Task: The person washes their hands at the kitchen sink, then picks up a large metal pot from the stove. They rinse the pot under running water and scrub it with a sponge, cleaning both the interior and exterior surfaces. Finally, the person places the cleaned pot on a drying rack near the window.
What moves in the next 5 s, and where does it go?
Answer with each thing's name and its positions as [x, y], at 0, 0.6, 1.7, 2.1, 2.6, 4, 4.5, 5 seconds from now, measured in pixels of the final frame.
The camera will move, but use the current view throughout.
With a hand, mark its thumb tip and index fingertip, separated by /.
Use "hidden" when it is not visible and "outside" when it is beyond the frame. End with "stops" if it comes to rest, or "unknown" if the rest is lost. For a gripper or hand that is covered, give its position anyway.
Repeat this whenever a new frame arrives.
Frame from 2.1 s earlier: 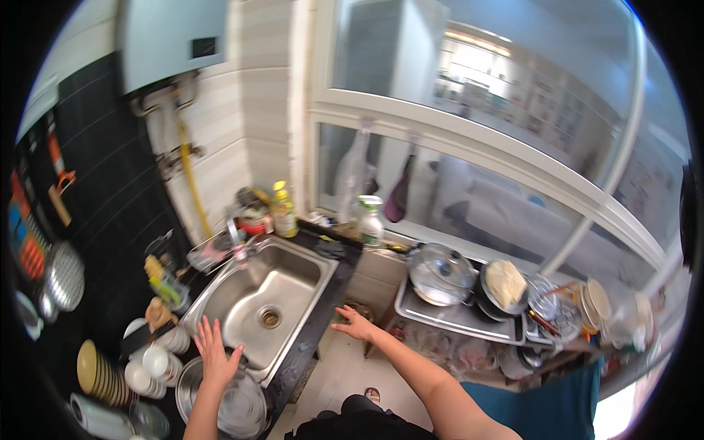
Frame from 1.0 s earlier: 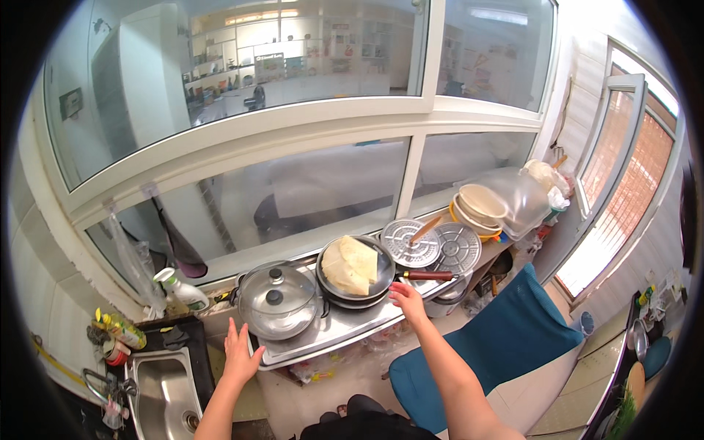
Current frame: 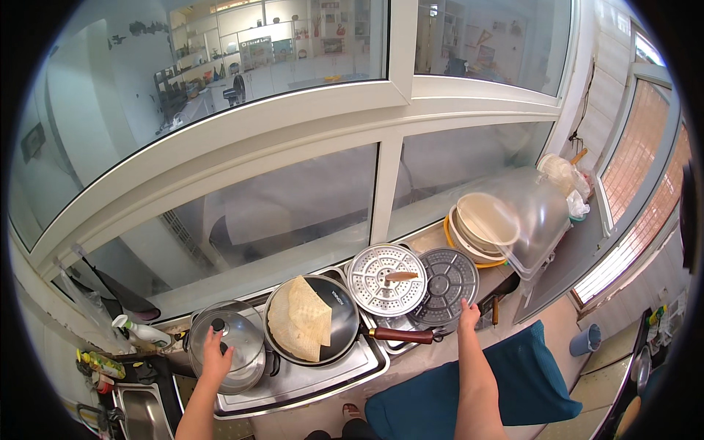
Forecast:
large perforated steel steamer plate: [441, 286] [489, 271] [169, 380] hidden hidden hidden hidden outside
left hand: [232, 350]/[221, 332] [231, 329]/[222, 317] unknown
right hand: [461, 300]/[464, 299] [524, 296]/[522, 295] [187, 362]/[188, 359] outside outside unknown

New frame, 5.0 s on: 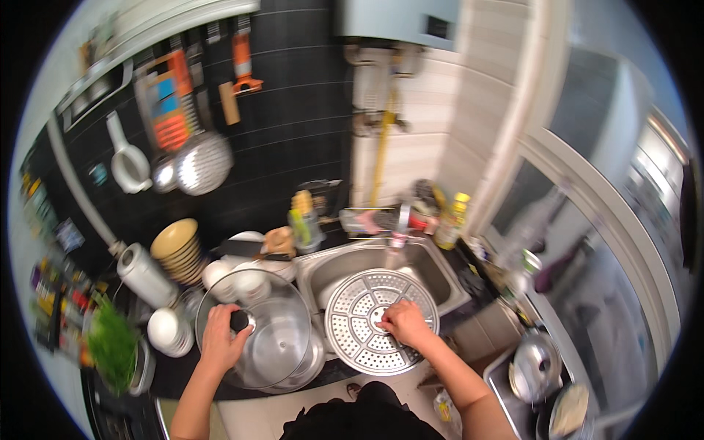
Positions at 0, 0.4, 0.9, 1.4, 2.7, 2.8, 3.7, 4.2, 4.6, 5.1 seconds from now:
glass pot lid with black knob: [253, 328] [384, 339] [502, 383] [541, 390] [552, 375] [552, 374] [544, 363] [541, 362] [546, 366] [546, 366]
large perforated steel steamer plate: [381, 321] [469, 397] outside outside outside outside outside hidden hidden hidden
left hand: [249, 329]/[237, 312] [377, 336]/[381, 318] [493, 376]/[504, 362] [535, 385]/[544, 371] [547, 375]/[554, 364] [548, 375]/[555, 364] [544, 362]/[552, 355] [542, 357]/[551, 347] [583, 390]/[590, 385] outside
right hand: [380, 325]/[388, 322] [462, 396]/[468, 397] outside outside outside outside outside unknown

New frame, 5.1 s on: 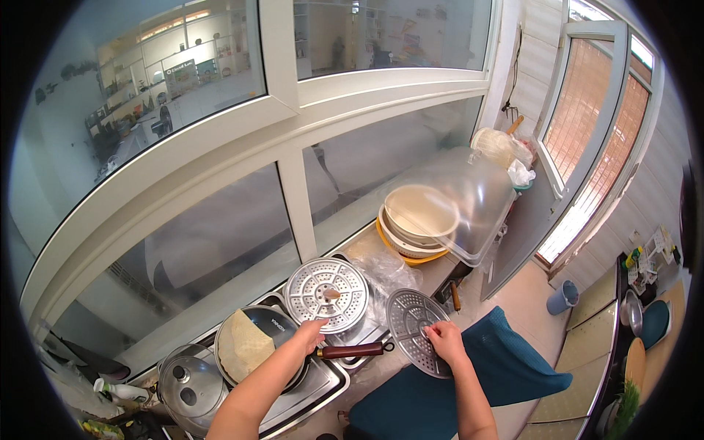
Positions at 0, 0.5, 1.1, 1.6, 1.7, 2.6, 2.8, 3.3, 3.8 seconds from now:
large perforated steel steamer plate: [422, 332] [424, 336] [423, 334] [413, 325] [412, 323] [334, 294] [328, 295] stops
smaller perforated steel steamer plate: [326, 296] [327, 295] [330, 293] [322, 298] [316, 302] [274, 329] [277, 328] [277, 330] [255, 331]
tapered wooden rolling pin: [331, 294] [332, 291] [344, 245] [329, 245] [331, 248] [287, 277] [290, 278] [352, 256] [356, 272]
left hand: [328, 319]/[324, 322] [321, 321]/[319, 321] [323, 321]/[319, 313] [310, 330]/[309, 322] [304, 334]/[302, 326] [263, 369]/[260, 357] [267, 367]/[265, 355] [268, 365]/[264, 354] [246, 371]/[240, 357]
right hand: [428, 329]/[432, 332] [430, 333]/[434, 336] [428, 331]/[434, 332] [413, 323]/[421, 324] [411, 320]/[419, 321] [333, 300]/[334, 295] [328, 302]/[328, 278] [367, 243]/[363, 240] [358, 269]/[362, 266]

